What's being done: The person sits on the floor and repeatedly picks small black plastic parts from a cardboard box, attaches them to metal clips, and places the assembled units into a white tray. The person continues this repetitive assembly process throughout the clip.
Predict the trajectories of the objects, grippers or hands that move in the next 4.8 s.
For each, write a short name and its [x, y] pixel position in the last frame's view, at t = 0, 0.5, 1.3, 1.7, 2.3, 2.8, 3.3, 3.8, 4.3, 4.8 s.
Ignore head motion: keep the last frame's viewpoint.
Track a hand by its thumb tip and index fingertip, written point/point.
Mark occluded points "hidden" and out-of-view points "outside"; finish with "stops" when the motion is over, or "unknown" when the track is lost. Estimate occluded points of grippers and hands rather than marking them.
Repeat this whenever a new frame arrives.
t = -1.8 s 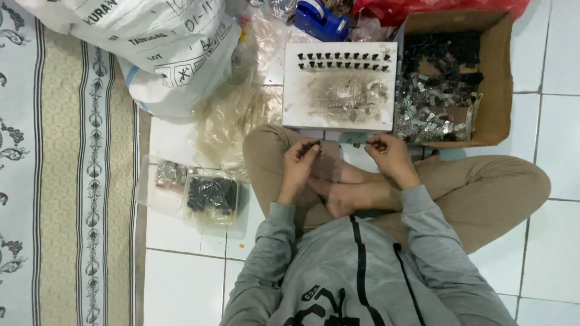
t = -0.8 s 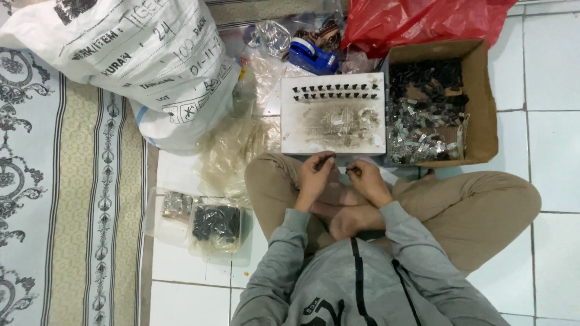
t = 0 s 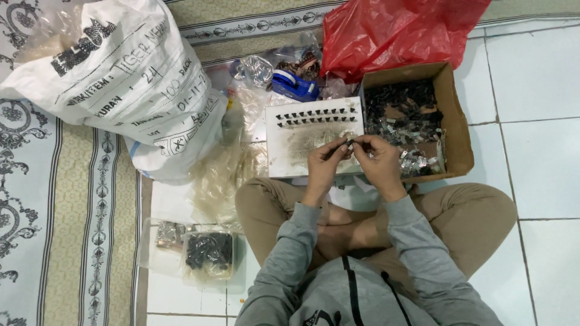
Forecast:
small black plastic part: [349, 142] [345, 152] [342, 162] [346, 163] [347, 170] [351, 160] [355, 135] [350, 126] stops
small metal clip: [351, 144] [347, 153] [343, 162] [347, 164] [348, 171] [351, 161] [354, 137] hidden hidden hidden
left hand: [346, 146]/[345, 138] [341, 154]/[342, 147] [341, 165]/[342, 160] [343, 164]/[345, 160] [346, 171]/[348, 168] [349, 164]/[350, 161] [352, 153]/[344, 137] [351, 141]/[345, 126] [352, 141]/[345, 125] [358, 136]/[348, 121]
right hand: [355, 145]/[354, 140] [346, 154]/[346, 150] [345, 164]/[344, 159] [348, 164]/[348, 161] [352, 171]/[348, 175] [355, 162]/[353, 160] [359, 134]/[355, 130] [353, 129]/[350, 125] [354, 130]/[350, 122] [382, 130]/[385, 122]

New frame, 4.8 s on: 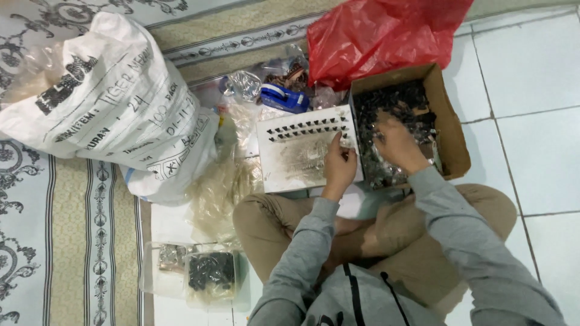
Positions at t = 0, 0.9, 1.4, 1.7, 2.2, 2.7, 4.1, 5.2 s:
left hand: [350, 149]/[339, 134] [389, 132]/[386, 131] [388, 132]/[388, 130] [380, 136]/[382, 135] [380, 135]/[382, 138] [378, 138]/[381, 140] [331, 174]/[332, 167] [331, 170]/[330, 164]
right hand: [375, 139]/[377, 130] [407, 134]/[401, 132] [393, 126]/[395, 128] [393, 127]/[392, 128] [389, 123]/[388, 121] [385, 116]/[383, 116] [338, 170]/[336, 170] [338, 168]/[336, 168]

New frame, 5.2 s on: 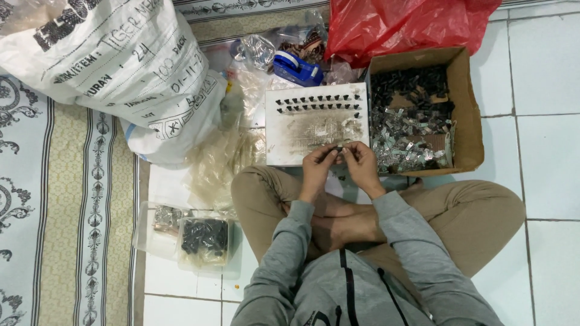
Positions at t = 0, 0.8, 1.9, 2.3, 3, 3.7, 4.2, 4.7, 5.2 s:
small black plastic part: [338, 149] [341, 150] [348, 124] [344, 113] [346, 115] stops
small metal clip: [343, 149] [344, 151] [346, 126] hidden hidden hidden hidden hidden hidden
left hand: [334, 150]/[333, 145] [340, 152]/[340, 146] [341, 136]/[341, 126] [343, 130]/[338, 115] [346, 133]/[341, 117] [400, 149]/[403, 143] [409, 140]/[407, 140] [402, 135]/[401, 130] [399, 131]/[401, 126]
right hand: [342, 148]/[339, 148] [343, 151]/[343, 151] [353, 125]/[351, 121] [347, 116]/[346, 115] [348, 119]/[348, 113] [425, 137]/[430, 133] [410, 119]/[411, 114] [409, 121]/[408, 123] [410, 126]/[406, 130]

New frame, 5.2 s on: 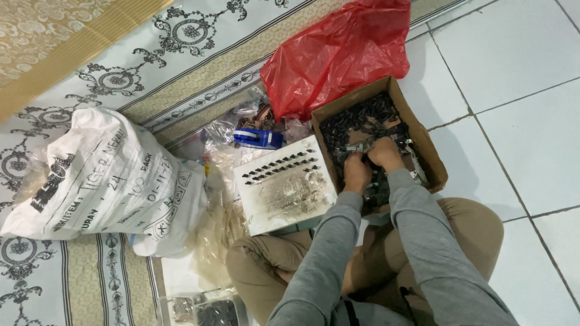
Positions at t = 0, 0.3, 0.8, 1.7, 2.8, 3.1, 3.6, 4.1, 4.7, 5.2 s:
small black plastic part: hidden hidden hidden [298, 206] [310, 205] [309, 206] [300, 185] [295, 172] stops
small metal clip: hidden hidden hidden [306, 203] [312, 206] [309, 207] [299, 188] hidden hidden hidden
left hand: [364, 161]/[365, 155] [363, 167]/[363, 161] [364, 159]/[364, 157] [300, 212]/[300, 206] [307, 208]/[307, 202] [305, 210]/[306, 203] [299, 209]/[293, 192] [299, 199]/[288, 180] [297, 199]/[289, 181] [313, 197]/[309, 182]
right hand: [374, 152]/[375, 156] [374, 155]/[373, 161] [380, 145]/[378, 152] [310, 204]/[309, 205] [314, 204]/[314, 203] [311, 205]/[310, 203] [303, 185]/[301, 183] [302, 172]/[301, 170] [306, 174]/[303, 169] [342, 149]/[343, 144]

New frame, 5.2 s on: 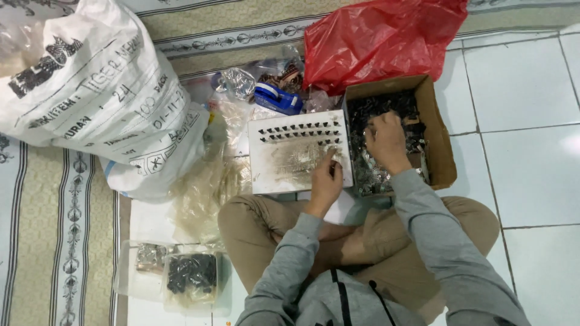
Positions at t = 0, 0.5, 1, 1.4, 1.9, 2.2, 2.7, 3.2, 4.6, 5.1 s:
small black plastic part: hidden hidden hidden hidden hidden [371, 156] [302, 178] [304, 177] [309, 136] [306, 140]
small metal clip: hidden hidden hidden hidden hidden [380, 153] [319, 172] [306, 178] [307, 139] hidden
left hand: [337, 165]/[335, 150] [387, 137]/[385, 124] [381, 135]/[379, 127] [391, 143]/[389, 137] [376, 156]/[376, 158] [373, 160]/[374, 156] [302, 182]/[301, 175] [303, 182]/[302, 175] [301, 166]/[292, 150] [304, 159]/[298, 142]
right hand: [368, 129]/[371, 124] [395, 121]/[394, 121] [381, 130]/[384, 125] [391, 144]/[386, 140] [381, 158]/[385, 158] [380, 151]/[384, 147] [320, 173]/[321, 167] [306, 178]/[305, 175] [309, 137]/[308, 136] [309, 144]/[308, 140]

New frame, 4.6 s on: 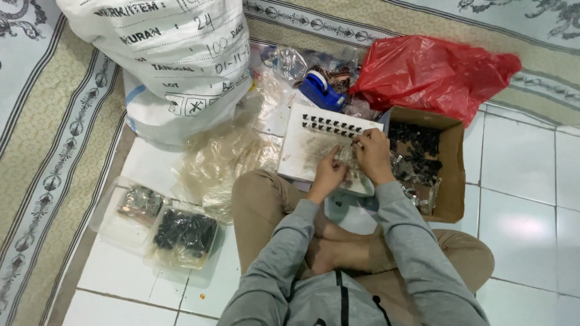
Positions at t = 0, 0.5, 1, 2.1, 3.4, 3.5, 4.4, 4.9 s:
pile of black plastic parts: [414, 139] [414, 139] [414, 139] [422, 136] [410, 167] [413, 165] [407, 170] [403, 164]
left hand: [346, 167]/[339, 149] [350, 162]/[346, 144] [379, 165]/[380, 150] [424, 129]/[418, 120] [413, 163]/[414, 156] [416, 150]/[416, 138] [397, 188]/[400, 178] [402, 190]/[402, 182]
right hand: [356, 143]/[355, 142] [350, 150]/[350, 145] [413, 145]/[417, 141] [428, 127]/[442, 132] [412, 172]/[412, 163] [422, 158]/[422, 151] [428, 181]/[427, 172] [410, 170]/[408, 168]

